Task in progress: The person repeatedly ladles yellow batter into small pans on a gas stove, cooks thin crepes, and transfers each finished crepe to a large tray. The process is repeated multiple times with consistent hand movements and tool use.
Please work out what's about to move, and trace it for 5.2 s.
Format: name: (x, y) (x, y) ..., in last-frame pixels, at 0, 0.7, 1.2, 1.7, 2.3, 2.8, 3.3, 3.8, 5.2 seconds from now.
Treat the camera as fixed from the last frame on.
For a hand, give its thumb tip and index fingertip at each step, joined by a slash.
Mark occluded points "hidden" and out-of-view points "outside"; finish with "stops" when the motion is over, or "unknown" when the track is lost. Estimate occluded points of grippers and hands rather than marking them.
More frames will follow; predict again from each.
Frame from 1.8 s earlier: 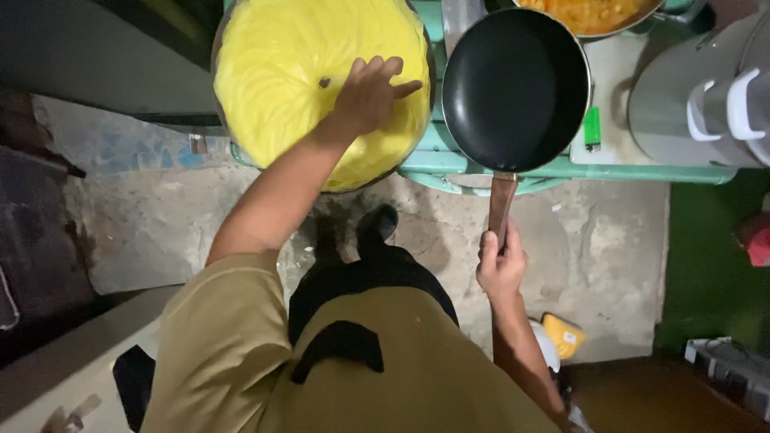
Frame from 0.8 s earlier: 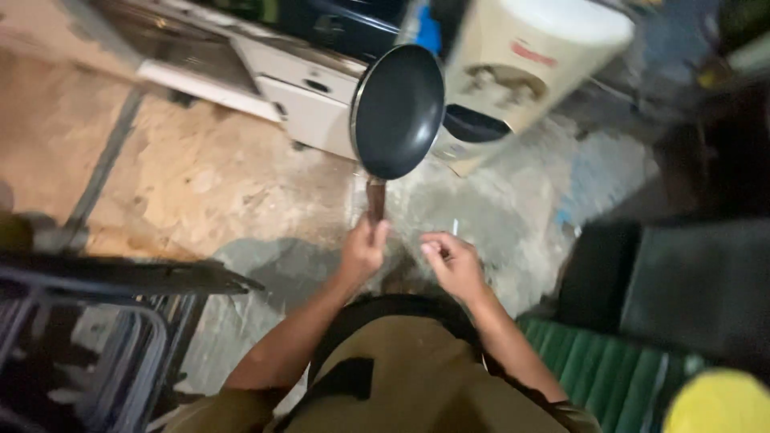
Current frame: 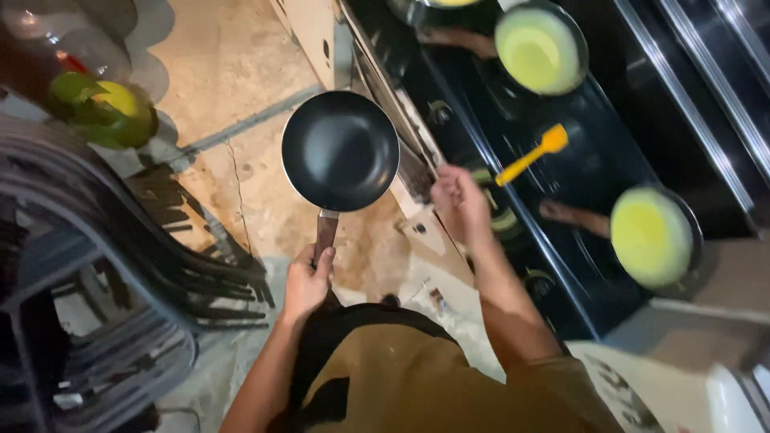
black frying pan with wooden handle: (340, 150) outside outside outside outside outside outside outside outside
left hand: (330, 250)/(330, 259) outside outside outside outside outside outside outside outside
right hand: (434, 189)/(437, 170) outside outside outside outside outside outside outside outside

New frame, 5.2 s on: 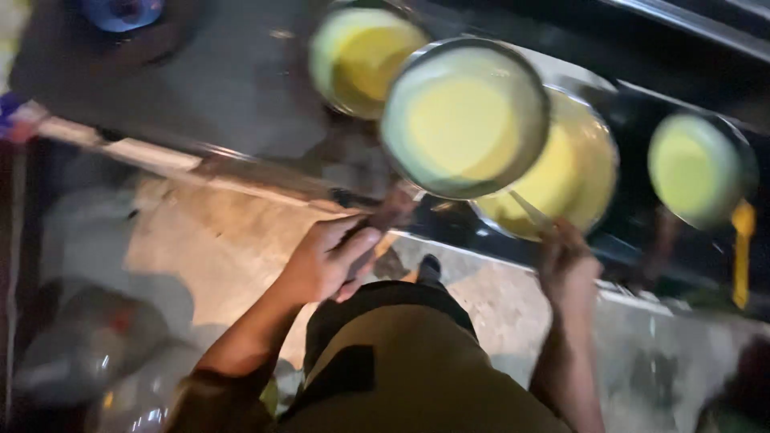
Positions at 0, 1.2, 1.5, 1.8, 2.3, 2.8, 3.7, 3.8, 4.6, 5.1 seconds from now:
black frying pan with wooden handle: (464, 118) outside outside hidden hidden hidden hidden hidden hidden hidden
metal ladle: (526, 209) (572, 195) (572, 195) (572, 195) (572, 195) (572, 195) (572, 195) (572, 195) hidden hidden
left hand: (373, 230)/(378, 244) (48, 67)/(32, 41) (274, 204)/(282, 197) (467, 332)/(456, 322) (456, 387)/(451, 379) (522, 394)/(515, 390) (702, 368)/(688, 359) (729, 374)/(714, 364) outside outside
right hand: (552, 232)/(558, 223) (303, 280)/(295, 251) (354, 299)/(355, 272) (488, 355)/(500, 333) outside outside/(693, 422) outside outside outside outside

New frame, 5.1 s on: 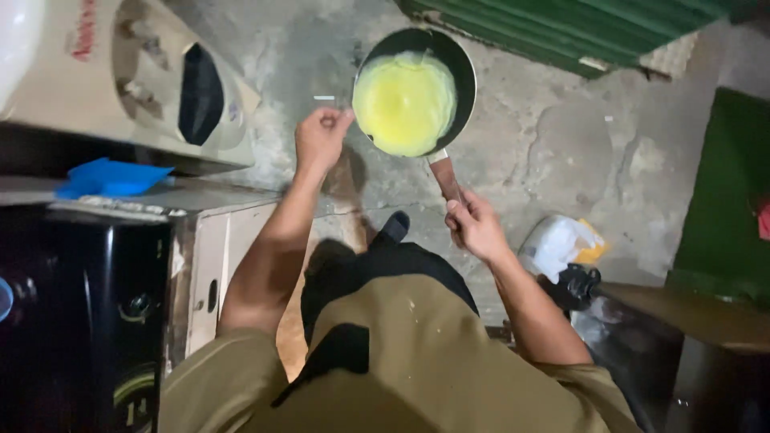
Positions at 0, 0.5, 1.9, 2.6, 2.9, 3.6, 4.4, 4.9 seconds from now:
black frying pan with wooden handle: (414, 93) outside outside outside outside outside outside outside
thin yellow crepe: (405, 105) outside outside outside outside outside outside outside
left hand: (350, 116)/(341, 120) outside/(417, 6) outside outside outside outside outside outside
right hand: (451, 202)/(446, 203) (504, 106)/(498, 105) outside outside outside outside outside outside

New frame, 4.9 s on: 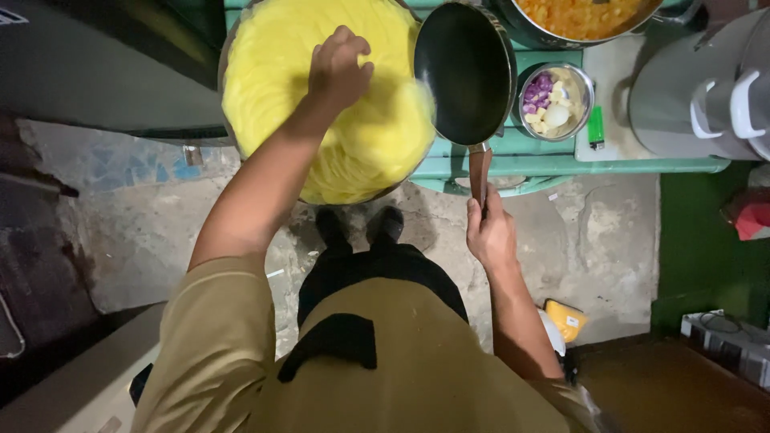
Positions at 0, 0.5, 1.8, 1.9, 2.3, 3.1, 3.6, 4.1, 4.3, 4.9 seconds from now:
black frying pan with wooden handle: (464, 73) (507, 78) outside outside outside outside outside outside outside outside
left hand: (368, 69)/(366, 58) (398, 62)/(399, 66) outside outside outside outside outside outside outside outside
right hand: (473, 201)/(483, 180) (499, 210)/(511, 192) outside outside outside outside outside outside outside outside

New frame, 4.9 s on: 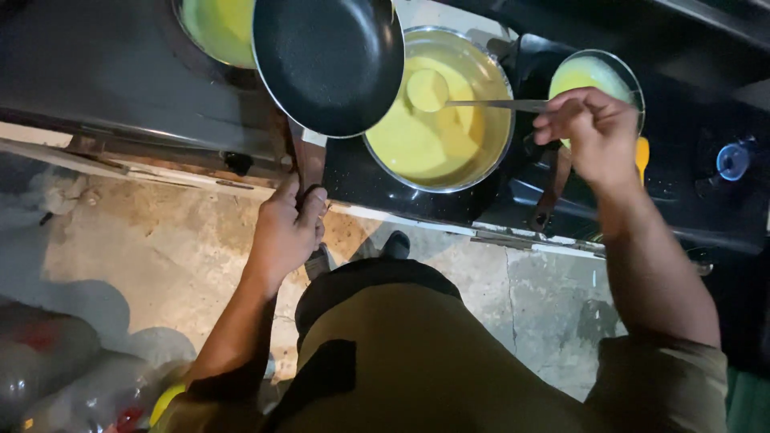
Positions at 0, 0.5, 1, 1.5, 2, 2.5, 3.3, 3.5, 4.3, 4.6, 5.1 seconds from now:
black frying pan with wooden handle: (327, 58) (420, 77) (460, 67) (473, 50) (495, 71) (476, 60) (422, 37) (393, 41) outside outside outside
metal ladle: (484, 103) (529, 69) (539, 66) (541, 80) (549, 79) (525, 97) (542, 89) (527, 125) (473, 182) stops
left hand: (323, 192)/(322, 181) (374, 190)/(369, 201) (378, 183)/(380, 193) (385, 157)/(371, 174) (378, 179)/(385, 188) (382, 127)/(359, 155) (365, 164)/(356, 152) (332, 173)/(330, 182) (610, 282)/(615, 267) (717, 273)/(708, 269) (744, 220)/(734, 219)
right hand: (575, 107)/(552, 109) (637, 82)/(621, 70) (629, 126)/(627, 111) (627, 153)/(627, 140) (647, 167)/(645, 150) (597, 164)/(601, 158) (602, 182)/(606, 166) (568, 196)/(571, 183) (613, 300)/(610, 283) (731, 296)/(749, 281) (750, 289)/(766, 270)

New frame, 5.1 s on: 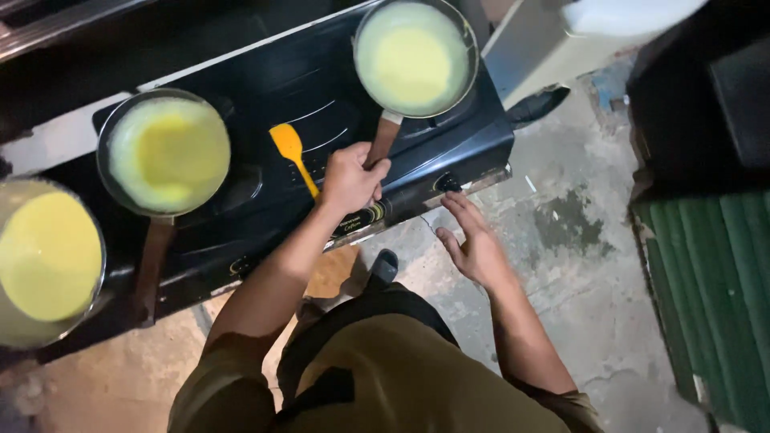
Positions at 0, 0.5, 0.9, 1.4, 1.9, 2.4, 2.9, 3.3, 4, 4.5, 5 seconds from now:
black frying pan with wooden handle: (415, 57) (369, 91) hidden hidden hidden hidden hidden hidden hidden hidden hidden
black frying pan with wooden handle: hidden hidden hidden hidden outside outside outside outside (563, 406) outside outside
thin yellow crepe: hidden hidden hidden hidden outside outside outside outside (557, 403) outside outside
left hand: (389, 162)/(385, 165) (315, 264)/(307, 238) outside outside outside outside outside outside (544, 413)/(568, 411) outside outside
right hand: (439, 231)/(444, 200) (346, 295)/(344, 283) outside outside outside outside outside outside outside outside outside

